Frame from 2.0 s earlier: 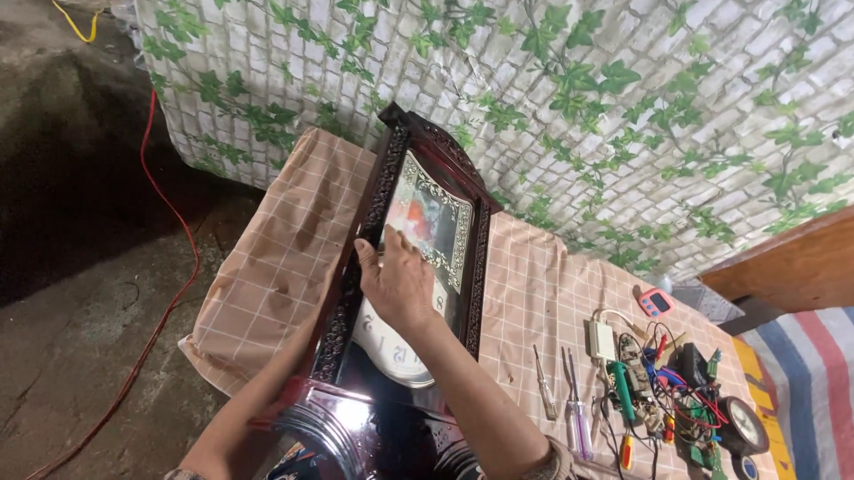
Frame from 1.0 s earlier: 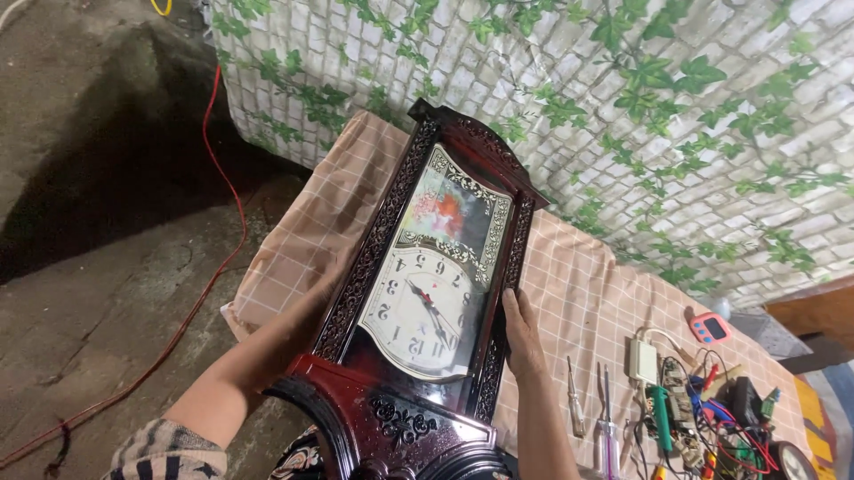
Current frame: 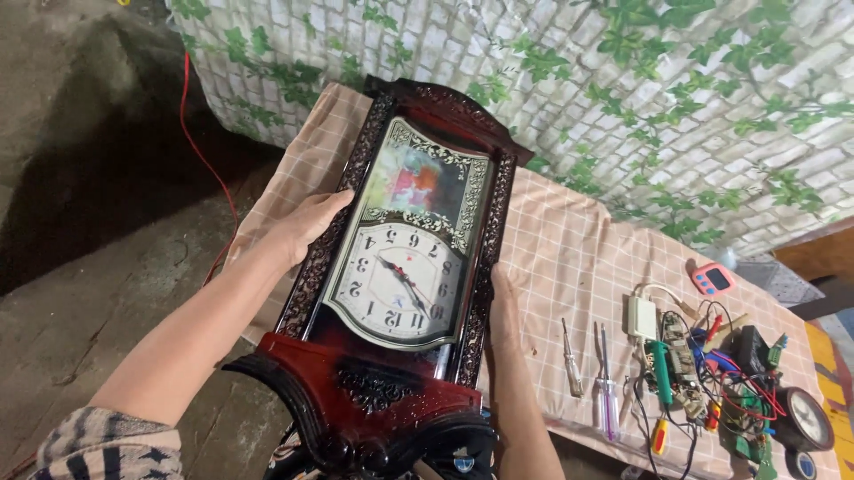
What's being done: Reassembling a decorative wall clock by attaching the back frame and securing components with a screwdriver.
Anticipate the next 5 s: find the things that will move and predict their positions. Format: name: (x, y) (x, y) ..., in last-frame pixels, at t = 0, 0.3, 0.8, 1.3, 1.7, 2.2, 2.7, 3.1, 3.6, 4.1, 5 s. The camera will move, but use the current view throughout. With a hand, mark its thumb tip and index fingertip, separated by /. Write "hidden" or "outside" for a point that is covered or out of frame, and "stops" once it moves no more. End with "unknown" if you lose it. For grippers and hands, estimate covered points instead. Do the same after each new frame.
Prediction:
left hand: (354, 192)/(342, 206) (358, 198)/(341, 204) (331, 195)/(316, 198) (337, 194)/(312, 195) (342, 194)/(320, 192) (351, 201)/(315, 192) (355, 196)/(313, 196) (356, 217)/(315, 215) (375, 204)/(340, 195) (373, 191)/(363, 180) (440, 341)/(458, 293)
right hand: (495, 270)/(493, 266) (489, 270)/(487, 264) (470, 283)/(470, 266) (464, 278)/(464, 278) (477, 279)/(469, 277) (472, 275)/(466, 271) (480, 267)/(477, 266) (481, 267)/(478, 268) (484, 286)/(478, 285) (453, 306)/(449, 306) (429, 309)/(435, 301)

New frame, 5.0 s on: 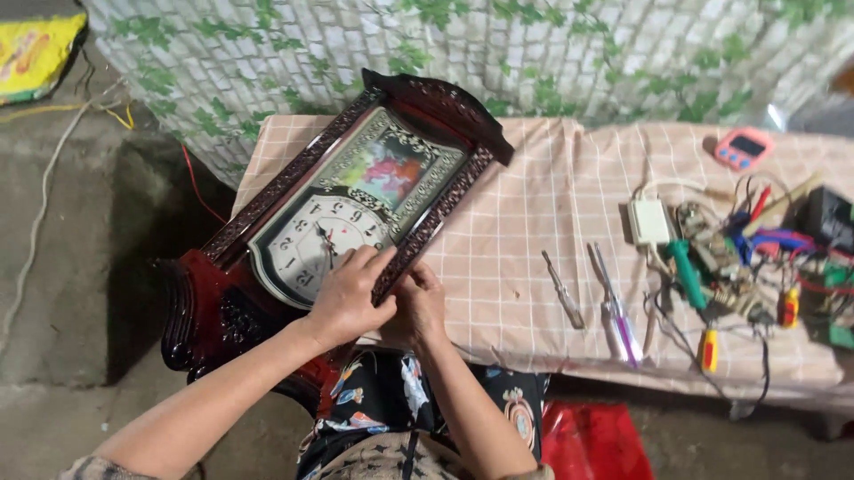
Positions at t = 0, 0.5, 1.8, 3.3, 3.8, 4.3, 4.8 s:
dark red decorative wall clock: (336, 227) (341, 227) (323, 246) (328, 252) (325, 242) (320, 203) (343, 176)
left hand: (392, 298)/(394, 248) (395, 295)/(398, 248) (164, 221)/(220, 241) (286, 206)/(291, 201) (276, 209)/(288, 193) (270, 166)/(274, 152) (322, 137)/(318, 120)
right hand: (392, 276)/(396, 267) (394, 271)/(398, 265) (420, 235)/(406, 236) (415, 241)/(419, 245) (424, 248)/(416, 255) (414, 226)/(415, 217) (422, 211)/(407, 206)

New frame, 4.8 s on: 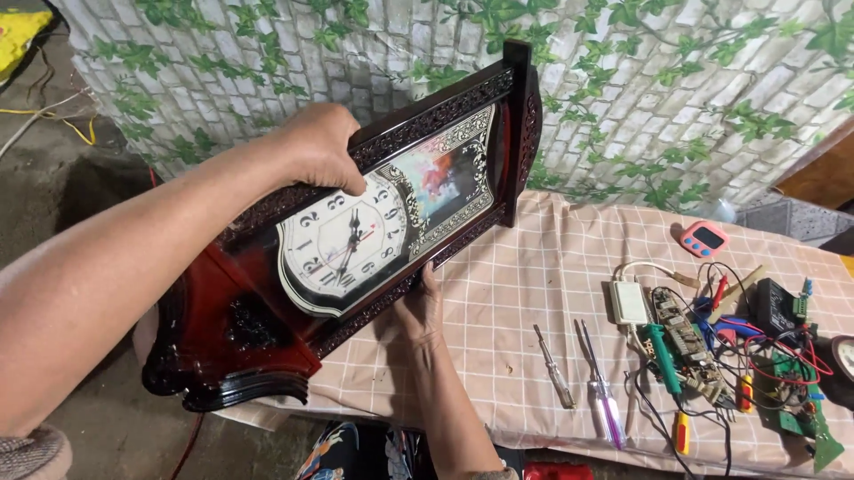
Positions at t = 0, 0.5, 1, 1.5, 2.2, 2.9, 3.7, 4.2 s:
dark red decorative wall clock: (360, 227) (391, 218) (412, 233) (463, 271) (482, 312) (489, 323) (491, 327) (478, 316)
left hand: (353, 193)/(349, 174) (390, 189)/(386, 170) (427, 211)/(434, 207) (501, 300)/(503, 293) (527, 391)/(531, 379) (537, 447)/(527, 411) (476, 423)/(494, 362) (457, 451)/(483, 384)
right hand: (431, 264)/(414, 256) (444, 251)/(430, 242) (451, 252)/(435, 244) (478, 266)/(462, 255) (561, 331)/(543, 314) (589, 357)/(574, 335) (584, 352)/(562, 337) (586, 348)/(562, 338)

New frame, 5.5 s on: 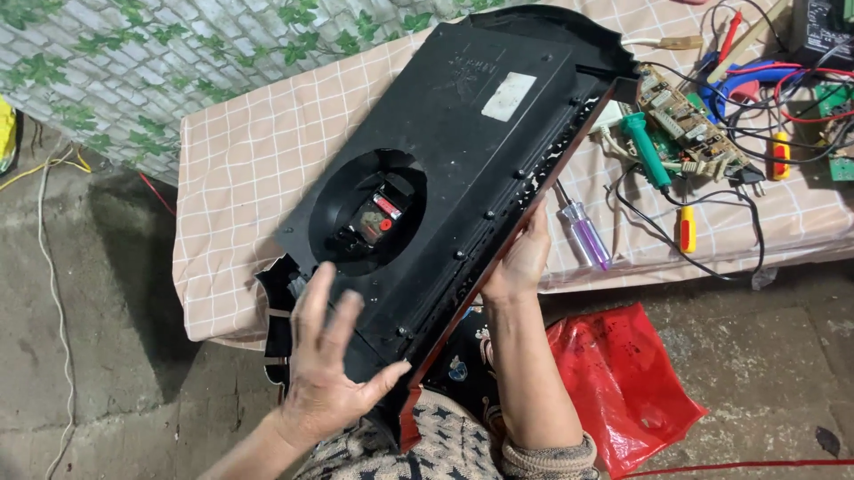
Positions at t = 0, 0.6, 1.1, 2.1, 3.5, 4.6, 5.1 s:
dark red decorative wall clock: (420, 200) (446, 209) (451, 200) (416, 186) (424, 186) stops
left hand: (407, 361)/(356, 296) (324, 247)/(281, 217) (336, 213)/(346, 214) (374, 308)/(384, 309) (403, 298)/(408, 307) (387, 312)/(382, 324) (385, 283)/(361, 236)
right hand: (543, 192)/(510, 199) (572, 207)/(537, 198) (537, 207)/(545, 194) (439, 304)/(448, 289) (438, 304)/(445, 296) (509, 296)/(517, 275) (596, 282)/(608, 265)

